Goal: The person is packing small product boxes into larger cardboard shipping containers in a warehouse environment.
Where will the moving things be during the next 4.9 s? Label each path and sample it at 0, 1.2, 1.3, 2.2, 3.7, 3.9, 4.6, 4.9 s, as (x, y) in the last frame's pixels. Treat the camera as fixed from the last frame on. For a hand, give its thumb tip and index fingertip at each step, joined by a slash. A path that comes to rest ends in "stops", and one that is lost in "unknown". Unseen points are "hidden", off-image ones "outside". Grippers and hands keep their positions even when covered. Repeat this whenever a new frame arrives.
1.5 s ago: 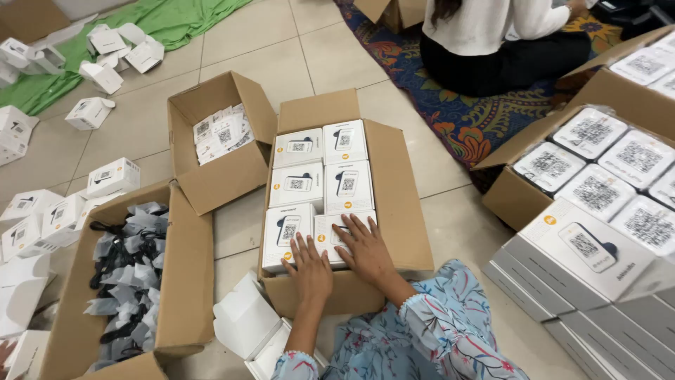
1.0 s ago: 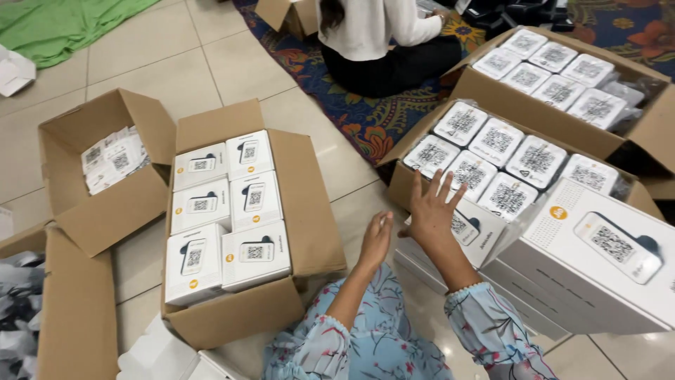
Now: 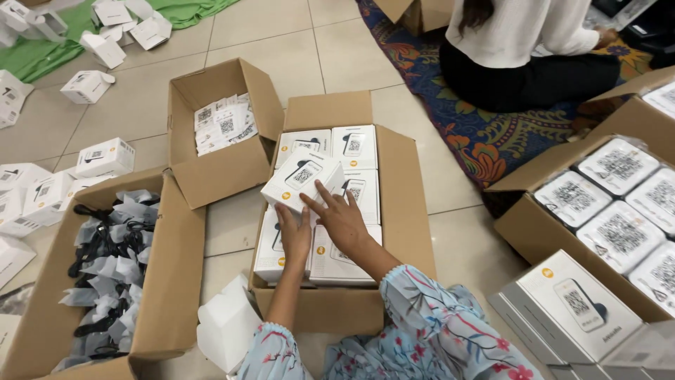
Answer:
white product box: (303, 182) (310, 121) (311, 122) (302, 127) stops
white product box: (570, 306) (570, 306) (570, 306) (570, 306) (387, 149) (375, 135) (358, 124) (358, 122)
left hand: (305, 208)/(278, 202) (292, 129)/(280, 121) (291, 132)/(280, 125) (533, 230)/(527, 225) (367, 151)/(355, 138) (363, 142)/(344, 132) (358, 158)/(348, 129) (347, 155)/(331, 128)
right hand: (319, 222)/(302, 194) (316, 149)/(314, 119) (317, 149)/(315, 119) (544, 289)/(576, 252) (398, 183)/(439, 134) (381, 159)/(411, 120) (373, 109)/(383, 106) (373, 108)/(381, 107)

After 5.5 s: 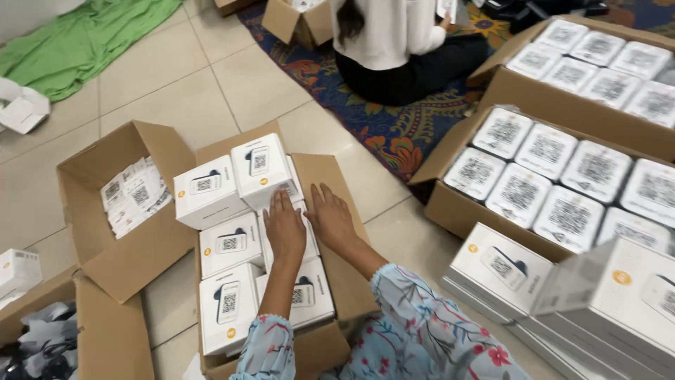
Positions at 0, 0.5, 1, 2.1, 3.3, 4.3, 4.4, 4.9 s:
white product box: (501, 269) (491, 259) (388, 256) (215, 249) (217, 242) stops
white product box: hidden hidden (500, 295) (500, 295) (440, 257) (274, 235) (279, 229) (280, 226)
left hand: (298, 210)/(282, 189) (437, 252)/(433, 254) (349, 259)/(346, 249) (205, 261)/(199, 270) (380, 252)/(375, 244) (300, 268)/(281, 267) (305, 265)/(285, 264) (395, 231)/(391, 221)
right hand: (308, 215)/(316, 184) (445, 282)/(463, 219) (357, 273)/(343, 219) (255, 269)/(216, 247) (409, 283)/(410, 220) (308, 261)/(295, 245) (313, 258)/(299, 242) (431, 269)/(441, 238)

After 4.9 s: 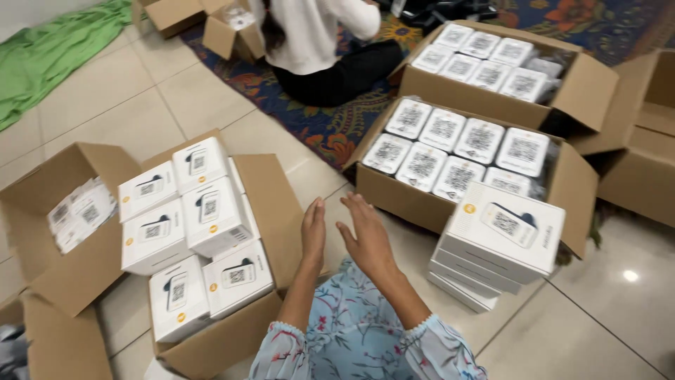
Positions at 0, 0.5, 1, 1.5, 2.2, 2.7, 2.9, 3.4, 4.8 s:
white product box: (504, 227) (479, 215) (347, 234) (155, 297) (164, 278) (158, 289) stops
white product box: hidden hidden (484, 240) (484, 240) (484, 240) (484, 240) (484, 240) (443, 246) (232, 261)
left hand: (318, 205)/(317, 200) (449, 200)/(449, 200) (314, 243)/(320, 236) (152, 328)/(164, 321) (190, 295)/(204, 287) (345, 228)/(352, 228) (431, 223)/(428, 224) (416, 240)/(417, 247) (226, 298)/(180, 290)
right hand: (338, 226)/(343, 199) (531, 225)/(565, 216) (367, 249)/(392, 221) (157, 293)/(154, 249) (177, 300)/(170, 273) (403, 246)/(411, 226) (503, 256)/(526, 239) (472, 263)/(488, 253) (268, 278)/(273, 249)

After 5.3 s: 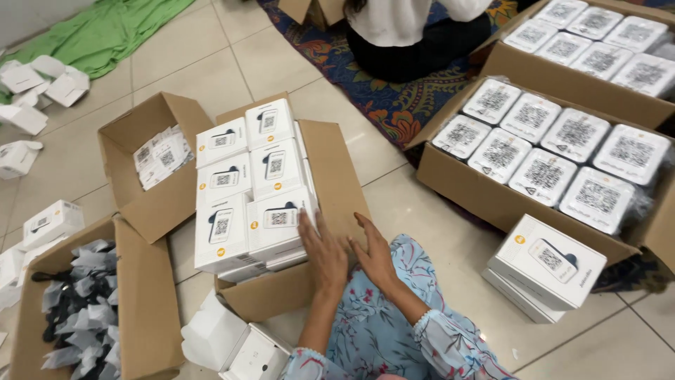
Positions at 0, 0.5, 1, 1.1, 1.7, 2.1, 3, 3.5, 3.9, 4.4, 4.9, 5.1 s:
white product box: (548, 261) (538, 264) (443, 212) (378, 190) (203, 130) (201, 130) (208, 130) stops
white product box: hidden hidden (529, 279) (529, 279) (529, 279) (529, 279) (529, 279) (509, 269) (398, 170) (255, 122) (247, 117) (230, 115)
left hand: (333, 236)/(313, 212) (510, 257)/(491, 240) (420, 218)/(404, 202) (357, 202)/(344, 194) (186, 153)/(185, 150) (181, 147)/(175, 153) (453, 222)/(444, 216) (475, 259)/(472, 253) (366, 178)/(361, 163) (282, 160)/(268, 148) (285, 158)/(277, 141) (253, 174)/(243, 158)
right hand: (347, 239)/(355, 214) (551, 276)/(599, 275) (461, 240)/(473, 232) (402, 213)/(416, 197) (240, 135)/(241, 122) (227, 136)/(234, 123) (511, 243)/(534, 237) (524, 289)/(537, 292) (413, 193)/(422, 184) (283, 116)/(304, 113) (274, 100)/(280, 104) (273, 124)/(282, 113)

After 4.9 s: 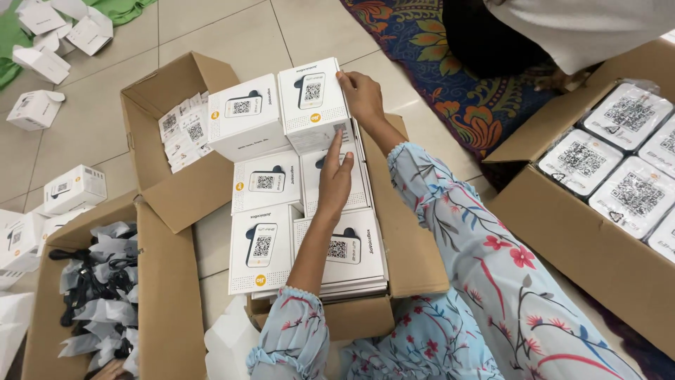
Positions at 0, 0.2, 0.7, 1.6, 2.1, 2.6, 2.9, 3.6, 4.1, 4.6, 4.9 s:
cardboard carton of product boxes: (322, 227) (322, 227) (322, 227) (321, 225) (355, 186) (365, 114) (359, 86) (357, 80) (368, 87) (357, 74) (355, 63)
cardboard carton of QR cards: (181, 137) (181, 137) (181, 137) (181, 137) (181, 137) (181, 137) (181, 137) (181, 137) (202, 124) (200, 138) (202, 140)
left hand: (349, 155)/(339, 130) (307, 174)/(296, 150) (238, 264)/(244, 258) (237, 270)/(247, 262) (298, 228)/(298, 225) (310, 146)/(310, 147) (310, 113)/(311, 112) (317, 113)/(308, 111) (245, 156)/(213, 141) (212, 191)/(210, 177) (206, 188)/(209, 178)
right hand: (339, 73)/(343, 77) (343, 110)/(354, 94) (291, 317)/(284, 297) (307, 296)/(295, 276) (352, 240)/(343, 229) (361, 163)/(353, 148) (359, 130)/(351, 115) (360, 121)/(344, 102) (322, 161)/(338, 137) (311, 152)/(323, 125) (308, 136)/(319, 113)

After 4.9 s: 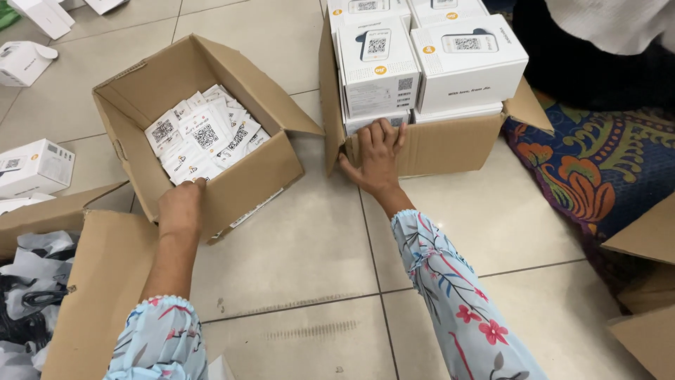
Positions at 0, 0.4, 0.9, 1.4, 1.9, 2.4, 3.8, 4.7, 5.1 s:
cardboard carton of QR cards: (200, 137) (204, 142) (224, 188) (227, 181) (227, 181) (227, 181) (227, 181) (227, 181) (239, 182)
cardboard carton of wrapped QR devices: (646, 296) (646, 296) (646, 296) outside outside outside (583, 252) (602, 251) (602, 251)
left hand: (192, 201)/(199, 189) (198, 206)/(203, 193) (200, 262)/(195, 242) (524, 317)/(515, 277) (612, 276)/(587, 242) (592, 347)/(577, 313) (435, 342)/(416, 335) (299, 294)/(280, 262) (254, 276)/(245, 234)
right hand: (340, 160)/(360, 133) (350, 159)/(360, 124) (350, 294)/(360, 248) (639, 335)/outside outside outside (459, 365)/(496, 332) (391, 350)/(395, 327) (354, 349)/(351, 320)

